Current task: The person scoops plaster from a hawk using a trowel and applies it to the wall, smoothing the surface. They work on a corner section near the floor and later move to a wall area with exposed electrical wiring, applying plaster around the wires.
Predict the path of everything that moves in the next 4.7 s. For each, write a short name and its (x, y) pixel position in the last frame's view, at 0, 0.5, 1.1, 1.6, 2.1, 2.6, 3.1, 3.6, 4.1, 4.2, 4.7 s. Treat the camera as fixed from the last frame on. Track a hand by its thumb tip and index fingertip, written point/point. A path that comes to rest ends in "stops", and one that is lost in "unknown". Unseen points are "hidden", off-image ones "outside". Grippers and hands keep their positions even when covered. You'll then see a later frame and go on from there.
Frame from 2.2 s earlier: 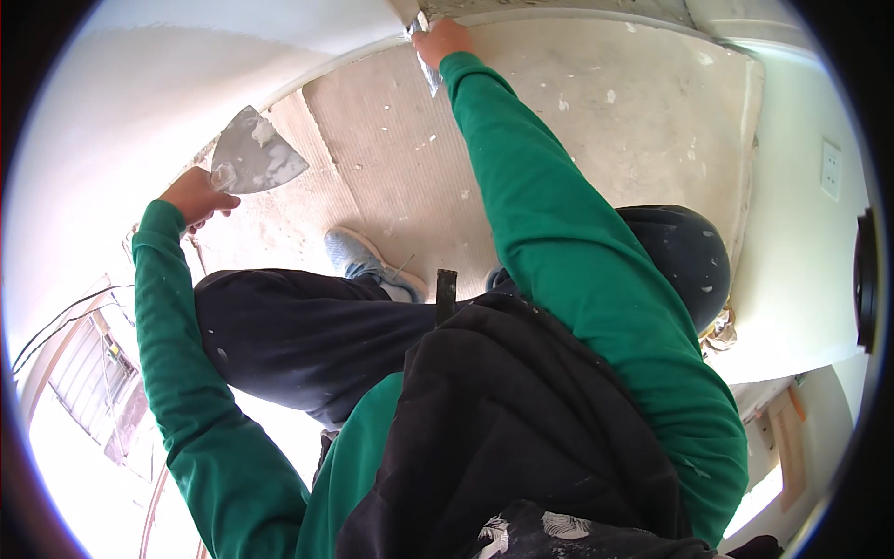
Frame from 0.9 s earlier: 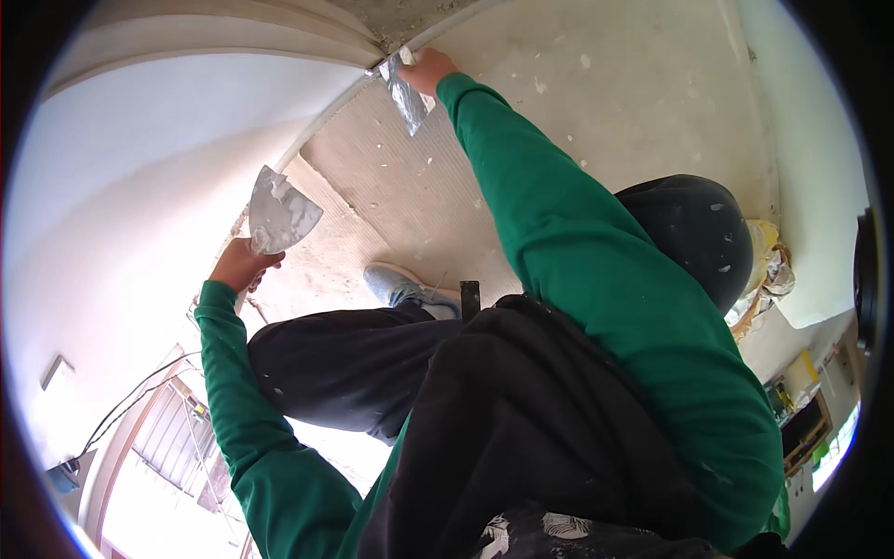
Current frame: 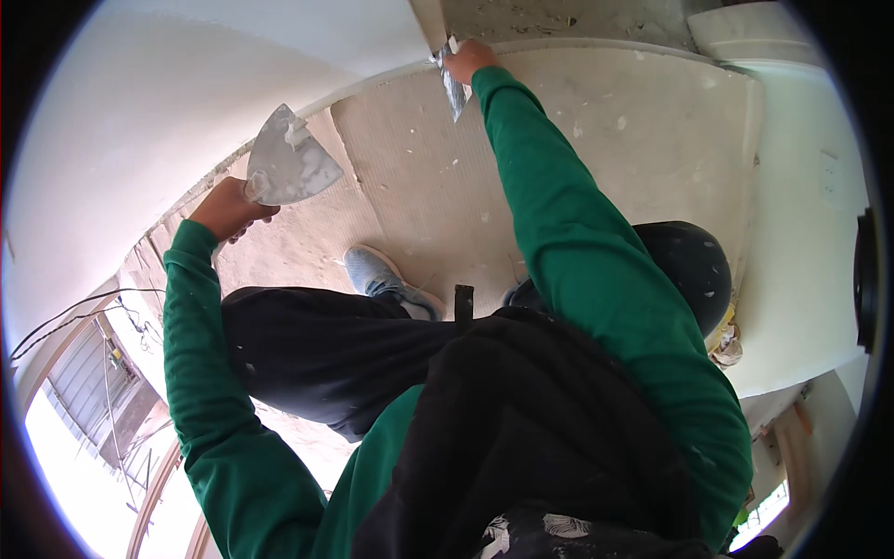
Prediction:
wide putty knife with red-tipped wooden handle: (288, 162) (288, 162) (296, 155) (294, 150) (272, 174) (271, 173) (270, 174) (280, 165) (282, 161) (281, 164) (278, 172)
rectangular metal plaster scraper: (451, 80) (452, 79) (459, 76) (359, 133) (402, 91) (398, 83) (397, 80) (328, 124) (373, 124) (370, 120) (337, 116)
left hand: (274, 207)/(261, 220) (273, 209)/(262, 216) (278, 200)/(264, 209) (282, 193)/(268, 204) (268, 216)/(253, 226) (267, 215)/(251, 225) (267, 217)/(251, 226) (273, 206)/(255, 219) (264, 203)/(254, 208) (259, 206)/(249, 208) (254, 213)/(243, 217)
right hand: (442, 58)/(459, 60) (438, 63)/(451, 61) (452, 59)/(462, 56) (377, 146)/(356, 122) (414, 93)/(418, 98) (405, 83)/(406, 92) (403, 80)/(400, 87) (339, 137)/(340, 122) (384, 130)/(382, 123) (383, 123)/(376, 110) (371, 112)/(342, 112)

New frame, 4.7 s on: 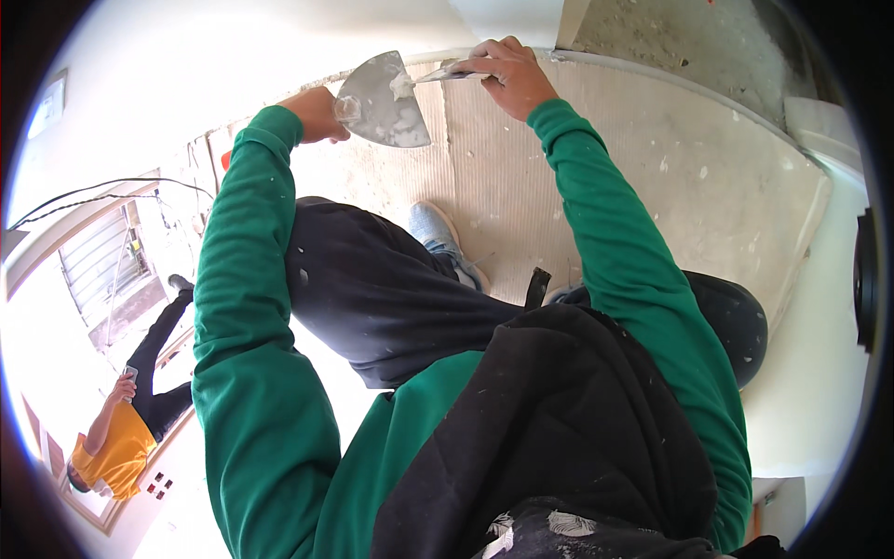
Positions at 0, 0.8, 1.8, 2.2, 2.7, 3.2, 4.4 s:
wide putty knife with red-tipped wooden handle: (379, 103) (436, 135) (522, 140) (523, 147) (530, 144) (530, 144) (521, 146)
rectangular metal plaster scraper: (453, 71) (570, 100) (561, 75) (561, 68) (560, 70) (559, 70) (555, 53)
left hand: (341, 135)/(328, 136) (396, 124)/(396, 116) (496, 111)/(496, 111) stops
right hand: (486, 79)/(459, 70) (581, 96)/(583, 90) (565, 69)/(576, 67) (564, 63)/(571, 64) (559, 56)/(568, 61) (560, 56)/(569, 59) (553, 62)/(560, 63)

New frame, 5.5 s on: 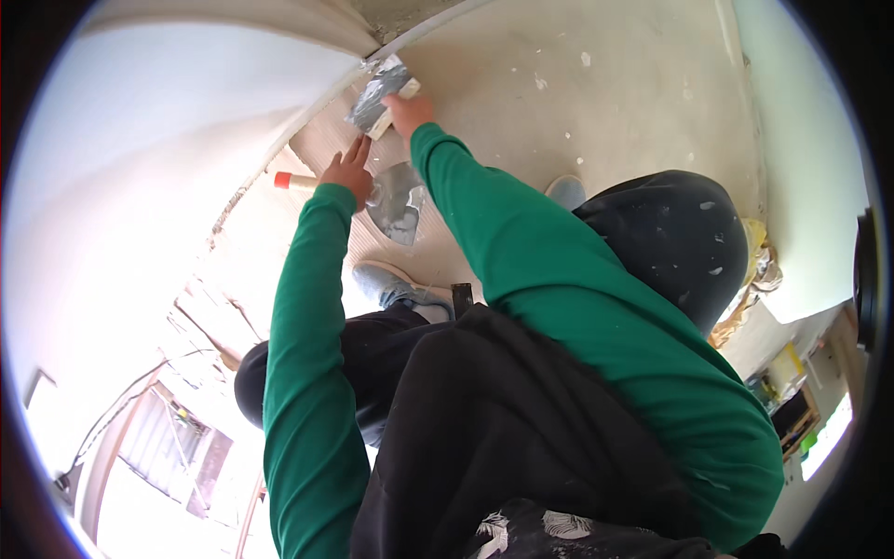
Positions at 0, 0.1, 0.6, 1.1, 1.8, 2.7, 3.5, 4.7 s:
wide putty knife with red-tipped wooden handle: (394, 200) (393, 205) (372, 210) (379, 211) (311, 169) (335, 209) (330, 206) (323, 183)
rectangular metal plaster scraper: (381, 96) (370, 98) (352, 93) (345, 90) (342, 133) (396, 74) (396, 73) (362, 140)
left hand: (359, 191)/(359, 183) (358, 191)/(359, 182) (361, 194)/(374, 158) (365, 193)/(373, 162) (310, 206)/(302, 211) (295, 227)/(297, 221) (293, 227)/(292, 223) (302, 217)/(293, 217)
right hand: (389, 95)/(394, 95) (373, 95)/(385, 88) (353, 93)/(372, 86) (343, 90)/(360, 76) (386, 143)/(352, 134) (381, 65)/(396, 53) (382, 62)/(393, 48) (388, 131)/(365, 135)

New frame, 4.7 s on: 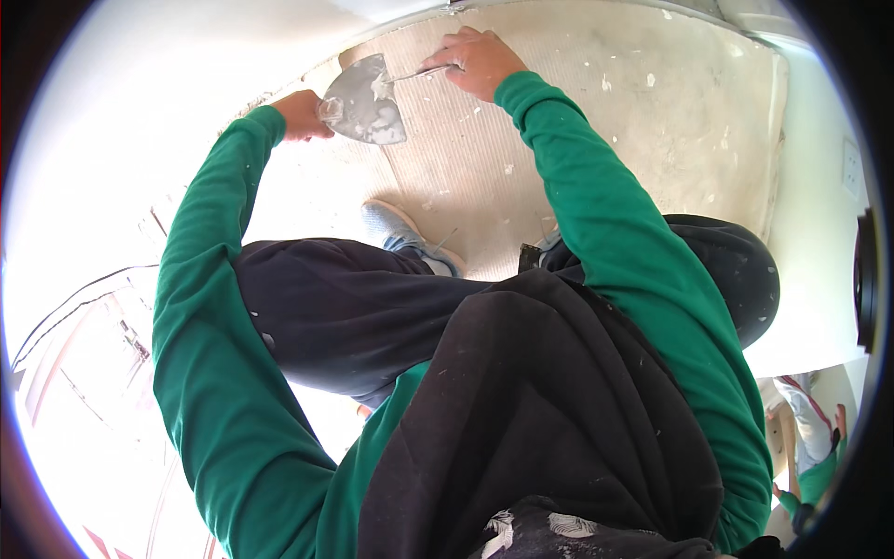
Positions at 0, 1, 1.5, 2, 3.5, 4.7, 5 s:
wide putty knife with red-tipped wooden handle: (362, 103) (338, 77) (344, 96) (324, 105) (389, 180) (396, 171) (402, 170)
rectangular metal plaster scraper: (423, 71) (420, 83) (410, 70) (419, 69) (409, 18) (424, 10) (430, 10)
left hand: (328, 132)/(316, 131) (335, 120)/(324, 135) (322, 128)/(308, 131) (298, 134)/(287, 135) (366, 152)/(364, 151) (371, 148)/(370, 148) (378, 143)/(378, 142)
right hand: (455, 71)/(428, 67) (452, 87)/(426, 70) (439, 68)/(412, 64) (443, 71)/(428, 62) (405, 12)/(408, 30) (391, 17)/(389, 23) (392, 16)/(395, 30)

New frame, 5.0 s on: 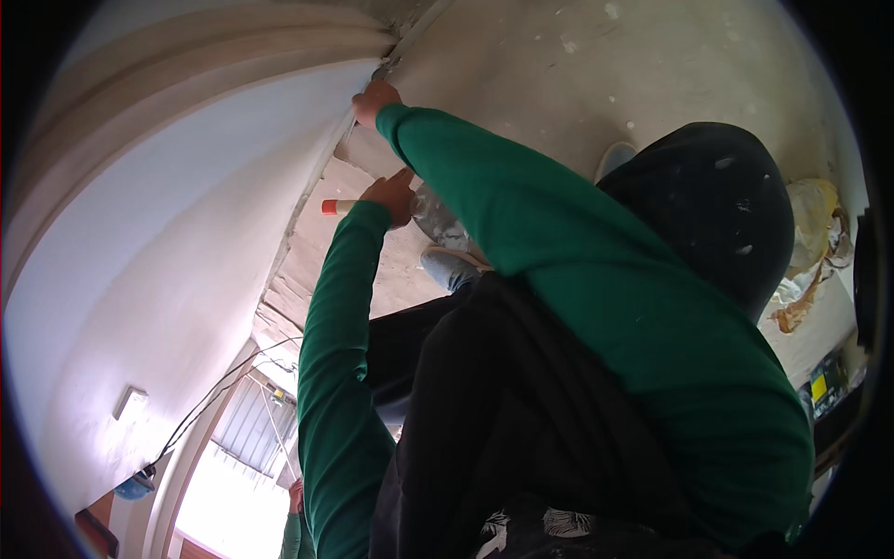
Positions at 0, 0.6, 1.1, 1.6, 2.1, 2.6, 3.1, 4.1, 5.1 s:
wide putty knife with red-tipped wooden handle: (437, 218) (449, 200) (454, 198) (427, 188) (359, 152) (434, 209) (441, 204) (329, 181) (406, 207)
rectangular metal plaster scraper: (380, 73) (381, 93) (378, 93) (406, 103) (408, 115) (399, 100) (395, 99) (406, 184) (402, 97)
left hand: (405, 207)/(407, 203) (408, 205)/(415, 168) (410, 204)/(415, 164) (388, 208)/(392, 190) (371, 195)/(375, 188) (396, 223)/(397, 181) (404, 220)/(404, 178) (355, 206)/(353, 200) (383, 224)/(381, 214)
right hand: (353, 100)/(366, 106) (384, 88)/(383, 91) (378, 84)/(380, 87) (417, 104)/(418, 95) (419, 115)/(410, 107) (407, 90)/(411, 91) (400, 87)/(405, 89) (401, 174)/(407, 164) (409, 86)/(412, 87)

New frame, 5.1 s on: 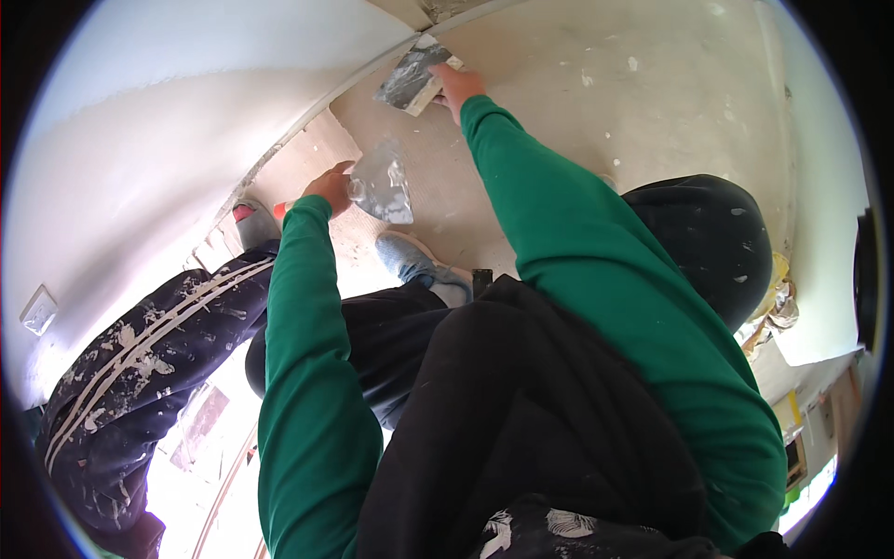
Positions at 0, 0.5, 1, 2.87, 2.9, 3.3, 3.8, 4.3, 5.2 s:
wide putty knife with red-tipped wooden handle: (379, 184) (436, 193) (435, 191) (448, 164) (448, 164) (451, 156) (456, 150) (455, 148) (405, 118)
rectangular metal plaster scraper: (418, 75) (400, 67) (396, 65) (454, 56) (453, 54) (453, 50) (456, 51) (456, 53) (444, 63)
left hand: (351, 193)/(351, 185) (402, 187)/(405, 178) (400, 186)/(404, 180) (401, 173)/(407, 164) (402, 173)/(406, 165) (404, 170)/(408, 160) (407, 165)/(409, 147) (408, 165)/(409, 134) (393, 165)/(402, 152)
right hand: (430, 67)/(430, 71) (410, 61)/(413, 69) (403, 57)/(410, 63) (444, 30)/(465, 27) (442, 29)/(464, 27) (430, 28)/(457, 20) (422, 22)/(447, 15) (422, 24)/(449, 16) (433, 54)/(439, 36)

